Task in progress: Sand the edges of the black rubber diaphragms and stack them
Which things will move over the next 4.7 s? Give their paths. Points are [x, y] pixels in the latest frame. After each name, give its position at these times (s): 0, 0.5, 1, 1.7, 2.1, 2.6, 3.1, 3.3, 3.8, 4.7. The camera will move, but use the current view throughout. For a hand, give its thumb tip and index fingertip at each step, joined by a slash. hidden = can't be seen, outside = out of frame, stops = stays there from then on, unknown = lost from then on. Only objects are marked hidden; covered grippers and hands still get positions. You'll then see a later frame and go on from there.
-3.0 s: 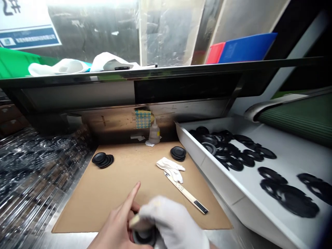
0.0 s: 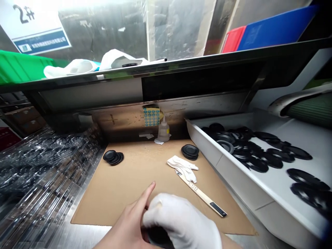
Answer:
black rubber diaphragm: [158, 236] [159, 228] [154, 221] [159, 228] [161, 231] [159, 230] [161, 228] [164, 232] [157, 225] [156, 222]
beige sanding block: hidden [168, 227] [151, 230] [171, 216] [173, 232] [174, 223] [195, 211] [194, 214] [182, 214] [184, 215]
left hand: outside/[153, 183] outside/[151, 183] outside/[151, 182] outside/[150, 183] outside/[151, 185] outside/[150, 185] [166, 248]/[152, 185] [165, 246]/[160, 193] outside/[156, 186] [160, 248]/[156, 183]
right hand: [154, 247]/[148, 243] [161, 232]/[159, 235] [157, 229]/[157, 230] [181, 219]/[177, 223] [168, 241]/[165, 239] [165, 238]/[162, 225] [204, 209]/[192, 206] [207, 214]/[195, 207] [190, 221]/[177, 214] [194, 227]/[184, 225]

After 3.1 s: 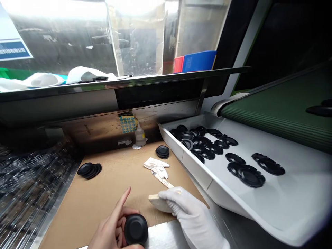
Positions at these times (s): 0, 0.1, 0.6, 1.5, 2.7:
black rubber diaphragm: [136, 230] [138, 232] [132, 227] [131, 224] [126, 229]
beige sanding block: [158, 202] [159, 205] [150, 209] [152, 209] hidden
left hand: [140, 246]/[128, 190] [140, 245]/[135, 196] outside/[130, 190] outside/[131, 187] outside/[127, 190]
right hand: [164, 198]/[157, 198] [168, 202]/[159, 199] [156, 212]/[146, 209] [159, 217]/[152, 217] [119, 215]/[119, 222]

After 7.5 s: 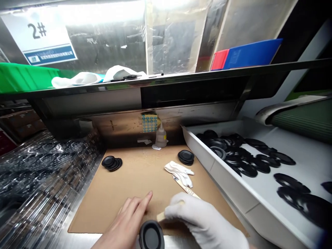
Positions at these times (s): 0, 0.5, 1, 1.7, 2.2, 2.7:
black rubber diaphragm: [151, 237] [153, 234] [144, 230] [142, 232] [148, 233] [153, 242]
beige sanding block: [163, 216] hidden hidden hidden hidden [155, 227]
left hand: [144, 240]/[151, 192] outside/[151, 190] outside/[150, 192] outside/[149, 191] outside/[151, 190] outside/[155, 198]

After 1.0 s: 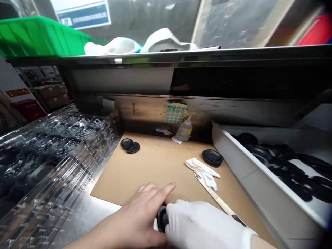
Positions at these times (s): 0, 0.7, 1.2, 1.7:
black rubber diaphragm: [163, 219] [161, 220] [167, 223] [171, 233]
left hand: [164, 244]/[173, 186] [170, 248]/[172, 184] outside/[173, 183] outside/[176, 192]

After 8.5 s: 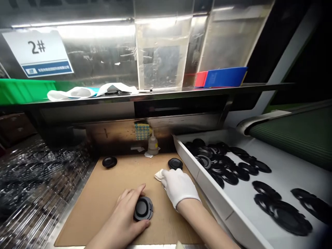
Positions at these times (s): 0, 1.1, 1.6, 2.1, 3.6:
stack of black rubber diaphragms: [143, 208] [135, 216] [136, 216] [135, 217] [135, 208]
loose white cloth glove: [161, 176] [140, 202] [140, 203] [140, 204] [157, 178]
left hand: [143, 221]/[145, 186] [137, 223]/[138, 192] [137, 223]/[138, 192] [137, 224]/[138, 192] [132, 219]/[138, 188]
right hand: [165, 176]/[166, 179] [142, 205]/[139, 210] unknown

